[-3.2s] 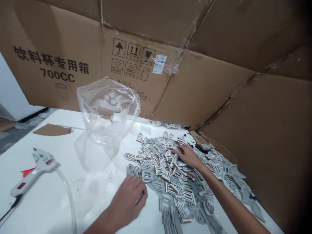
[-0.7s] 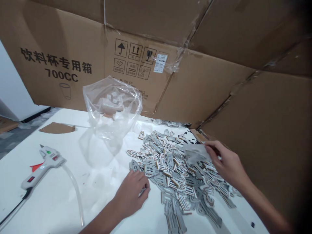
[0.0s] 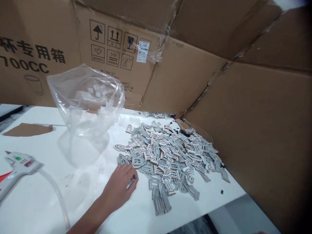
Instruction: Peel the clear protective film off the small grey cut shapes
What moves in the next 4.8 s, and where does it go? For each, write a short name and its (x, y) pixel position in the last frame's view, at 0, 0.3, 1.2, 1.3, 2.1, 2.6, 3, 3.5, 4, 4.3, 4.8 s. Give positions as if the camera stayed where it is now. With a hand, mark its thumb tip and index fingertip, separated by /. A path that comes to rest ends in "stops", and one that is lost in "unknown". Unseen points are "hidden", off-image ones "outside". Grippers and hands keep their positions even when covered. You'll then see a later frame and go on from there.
clear protective film piece: hidden hidden (180, 144) (181, 144) (176, 137) (202, 143) hidden hidden hidden hidden hidden

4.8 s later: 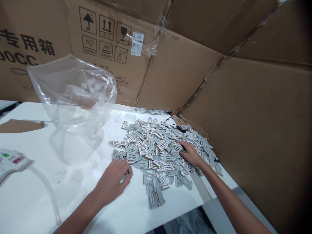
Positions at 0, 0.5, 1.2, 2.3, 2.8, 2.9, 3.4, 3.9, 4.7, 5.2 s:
clear protective film piece: (179, 148) (178, 136) (168, 148) (191, 150) hidden hidden hidden hidden hidden hidden
clear protective film piece: hidden hidden hidden hidden hidden hidden hidden hidden (188, 152) (185, 142)
right hand: (179, 151)/(180, 148) (180, 136)/(184, 136) (165, 147)/(167, 146) (200, 146)/(200, 145) unknown

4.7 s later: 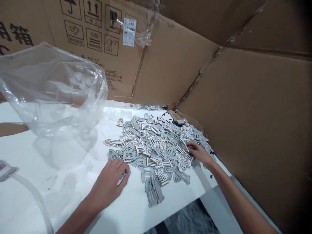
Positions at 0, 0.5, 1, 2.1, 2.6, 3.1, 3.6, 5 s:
clear protective film piece: (185, 146) (182, 137) (177, 135) (171, 140) (184, 128) hidden hidden hidden
right hand: (183, 145)/(184, 146) (186, 135)/(187, 138) (180, 128)/(181, 132) (171, 133)/(173, 132) (186, 128)/(185, 132) (222, 206)/(235, 209) unknown

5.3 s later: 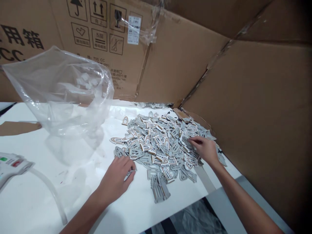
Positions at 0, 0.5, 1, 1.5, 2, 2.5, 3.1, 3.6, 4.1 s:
clear protective film piece: (187, 142) (203, 132) hidden hidden hidden hidden hidden hidden hidden
clear protective film piece: hidden hidden hidden hidden hidden (200, 134) (195, 135) (189, 137) (192, 135)
right hand: (189, 138)/(189, 140) (213, 128)/(212, 128) unknown

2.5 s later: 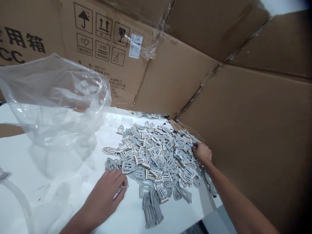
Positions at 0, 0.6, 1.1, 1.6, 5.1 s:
clear protective film piece: (194, 147) (188, 148) (183, 150) (186, 148) hidden

